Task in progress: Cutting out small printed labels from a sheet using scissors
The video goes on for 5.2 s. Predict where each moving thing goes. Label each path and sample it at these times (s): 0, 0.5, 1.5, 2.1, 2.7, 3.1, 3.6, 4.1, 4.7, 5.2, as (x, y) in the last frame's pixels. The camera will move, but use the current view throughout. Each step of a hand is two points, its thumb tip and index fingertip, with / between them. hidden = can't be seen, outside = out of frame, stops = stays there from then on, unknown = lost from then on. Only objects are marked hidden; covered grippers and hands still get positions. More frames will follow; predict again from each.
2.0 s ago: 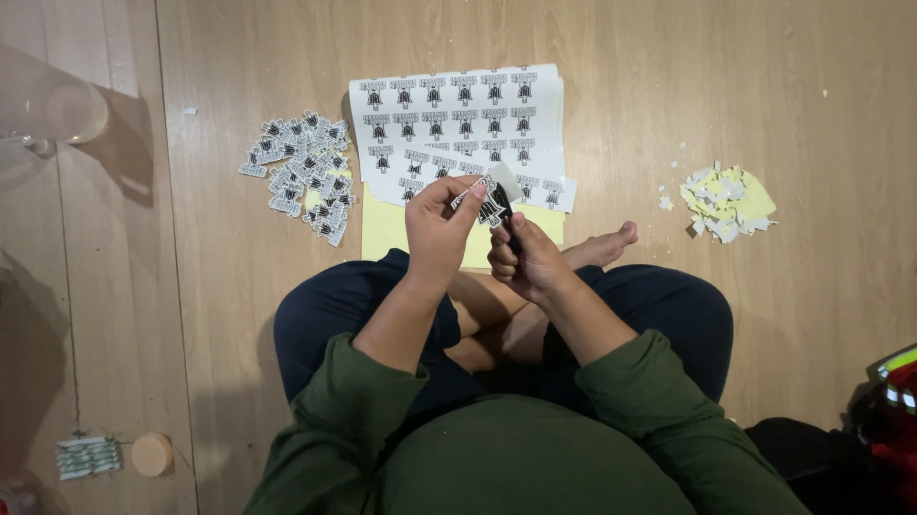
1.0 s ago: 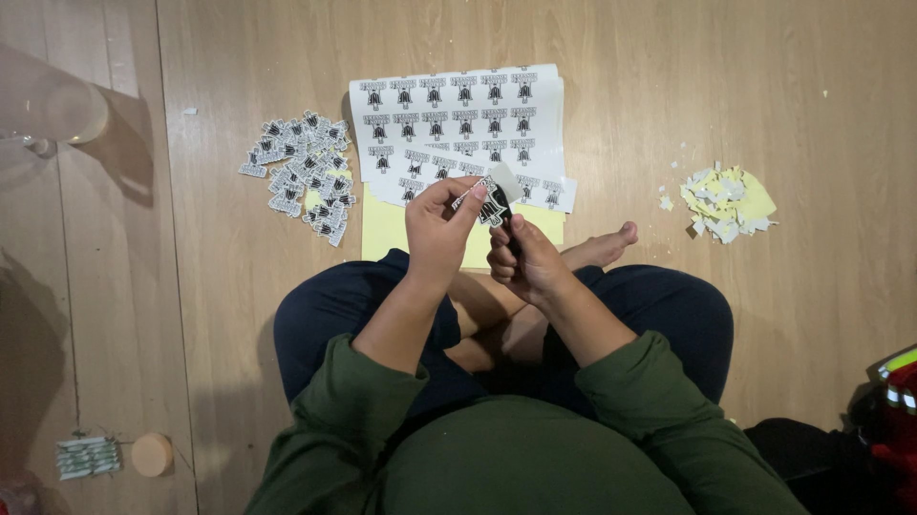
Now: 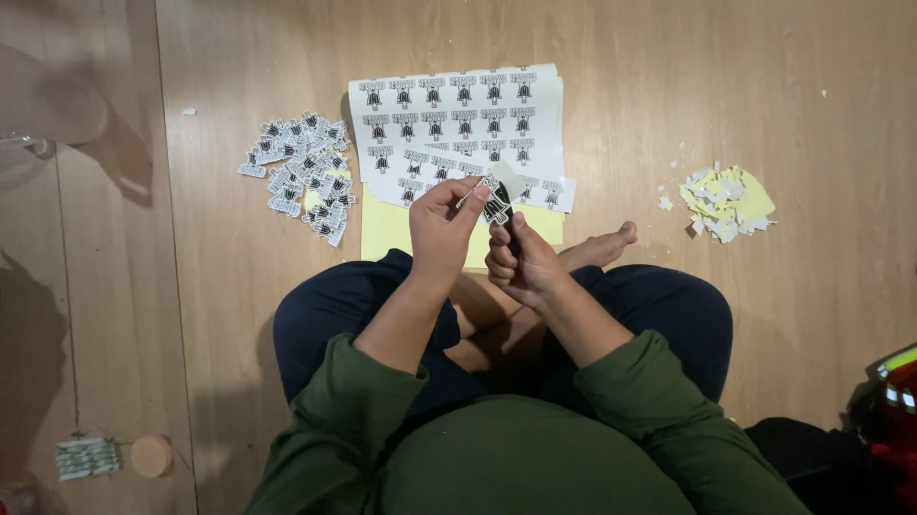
left hand: (485, 191)/(479, 215) (485, 189)/(479, 212) (487, 194)/(478, 216) (492, 196)/(484, 218) (485, 199)/(474, 214) (476, 183)/(468, 202) (473, 183)/(465, 205) stops

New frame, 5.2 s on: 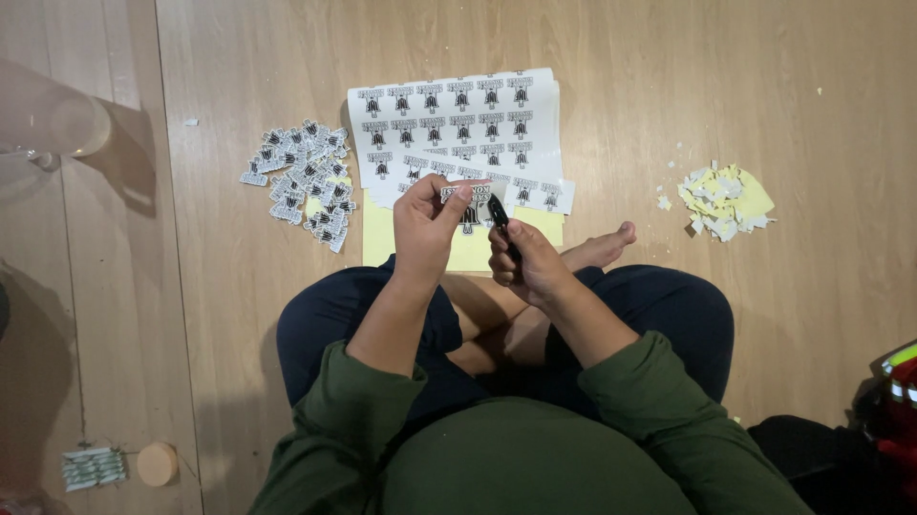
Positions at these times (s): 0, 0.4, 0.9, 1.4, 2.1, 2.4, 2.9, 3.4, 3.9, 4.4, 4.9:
small printed label: (470, 205) (486, 208) (495, 210) (495, 210) (491, 209) (490, 210) (486, 209) (468, 214) (456, 227) (453, 230) (459, 210)
left hand: (468, 190)/(459, 216) (483, 195)/(470, 222) (490, 199)/(483, 222) (490, 201)/(482, 223) (486, 202)/(479, 224) (485, 201)/(476, 223) (486, 200)/(473, 223) (472, 204)/(461, 223) (466, 215)/(454, 230) (459, 224)/(449, 233) (457, 195)/(452, 190)

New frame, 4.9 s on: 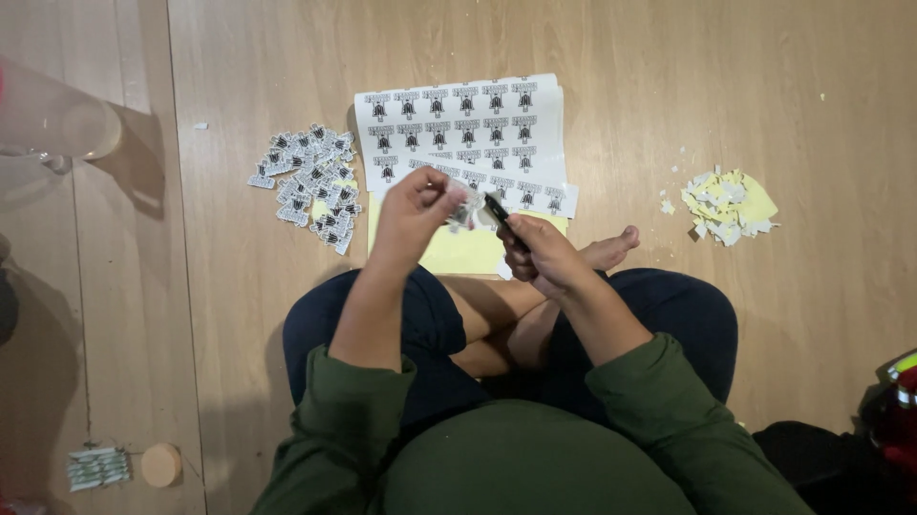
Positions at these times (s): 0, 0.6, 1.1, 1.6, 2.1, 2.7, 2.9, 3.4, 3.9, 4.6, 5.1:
black thread snips: (503, 220) (505, 212) (505, 215) (499, 223) (498, 223) (499, 225) (500, 226) (496, 224) (517, 208) (528, 196) (532, 195)
small printed label: (463, 210) (473, 182) (465, 182) (455, 189) (456, 191) (456, 190) (456, 190) (455, 191) (462, 196) (493, 210) (494, 205)
left hand: (461, 194)/(455, 190) (468, 179)/(468, 187) (477, 189)/(467, 198) (469, 192)/(455, 217) (469, 197)/(456, 222) (471, 198)/(457, 221) (472, 197)/(458, 221) (470, 201)/(456, 224) (478, 201)/(468, 212) (485, 207)/(489, 204) (490, 206)/(493, 185)
right hand: (514, 213)/(514, 241) (518, 208)/(511, 235) (517, 211)/(509, 241) (510, 220)/(504, 247) (508, 221)/(503, 247) (518, 217)/(507, 249) (514, 217)/(507, 249) (509, 220)/(506, 249) (532, 194)/(512, 225) (503, 212)/(513, 219) (509, 209)/(520, 215)

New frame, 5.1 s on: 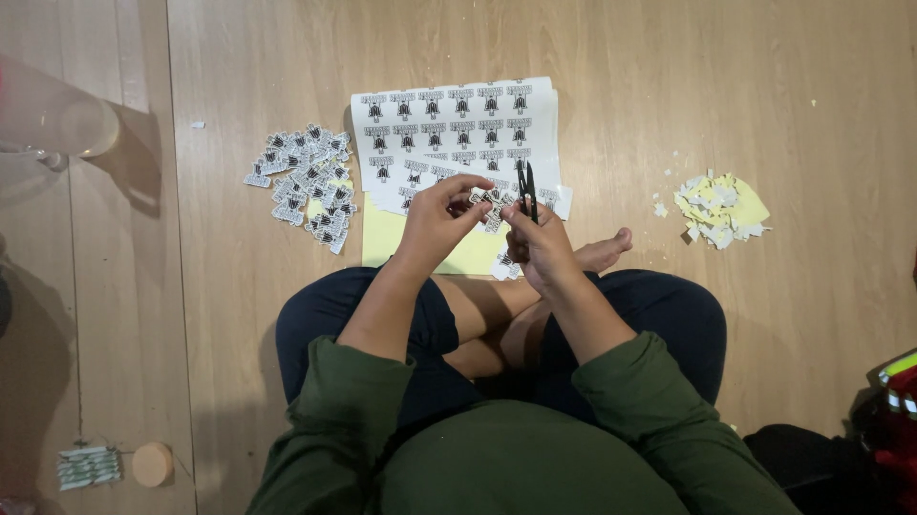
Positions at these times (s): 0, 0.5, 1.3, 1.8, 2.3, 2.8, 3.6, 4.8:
black thread snips: (529, 197) (530, 197) (519, 206) (510, 208) (508, 215) stops
small printed label: (491, 206) (491, 203) (490, 208) (493, 228) (495, 233) (491, 237) stops
left hand: (487, 207)/(490, 186) (488, 203)/(480, 181) (489, 200)/(479, 211) (498, 215)/(485, 227) (498, 217)/(485, 231) (494, 221)/(481, 234) stops
right hand: (505, 210)/(516, 217) (505, 210)/(518, 216) (494, 221)/(507, 229) (527, 197)/(509, 225) (518, 210)/(506, 237) (515, 217)/(516, 242) stops

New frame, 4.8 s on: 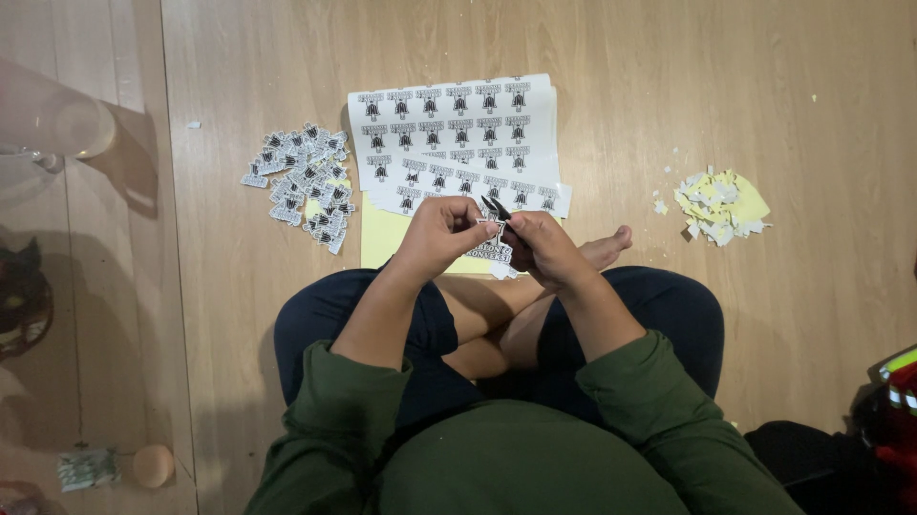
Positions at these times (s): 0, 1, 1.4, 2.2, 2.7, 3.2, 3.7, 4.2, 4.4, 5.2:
black thread snips: (506, 219) (518, 191) (547, 184) (540, 197) (527, 199) (513, 217) (559, 177) (568, 175) stops
small printed label: (490, 240) (492, 232) (502, 214) (324, 232) hidden hidden hidden hidden hidden hidden
left hand: (493, 227)/(479, 238) (492, 228)/(479, 229) (496, 229)/(487, 234) (330, 222)/(323, 230) (330, 231)/(322, 233) (312, 227)/(299, 224) (508, 245)/(509, 251) (506, 256)/(513, 251) (508, 252)/(523, 240) (495, 253)/(513, 240)
right hand: (515, 214)/(519, 246) (515, 200)/(506, 209) (523, 195)/(525, 201) (527, 205)/(524, 211) (512, 206)/(511, 214) (498, 225)/(505, 222) (553, 179)/(537, 190) (562, 177)/(545, 184) stops

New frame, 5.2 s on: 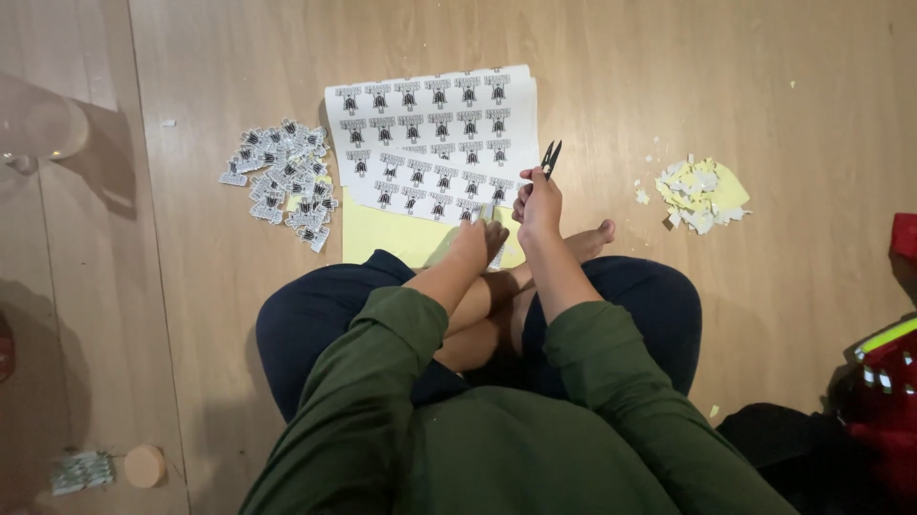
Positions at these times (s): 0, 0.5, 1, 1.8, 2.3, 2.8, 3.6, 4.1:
black thread snips: (547, 167) (549, 171) (503, 176) (516, 179) (511, 180) (515, 176) (510, 172) (482, 184)
small printed label: (494, 252) (482, 225) (468, 189) (468, 187) (472, 171) (472, 175) (467, 182) (427, 166)
left hand: (478, 249)/(497, 235) (477, 238)/(478, 230) (470, 208)/(456, 175) (463, 207)/(455, 170) (473, 198)/(465, 185) (467, 191)/(460, 192) (480, 203)/(472, 207) (445, 182)/(441, 173)
right hand: (540, 168)/(527, 176) (542, 172)/(527, 180) (484, 180)/(489, 190) (489, 188)/(499, 196) (482, 190)/(493, 196) (488, 186)/(499, 189) (483, 183)/(490, 187) (484, 193)/(478, 199)

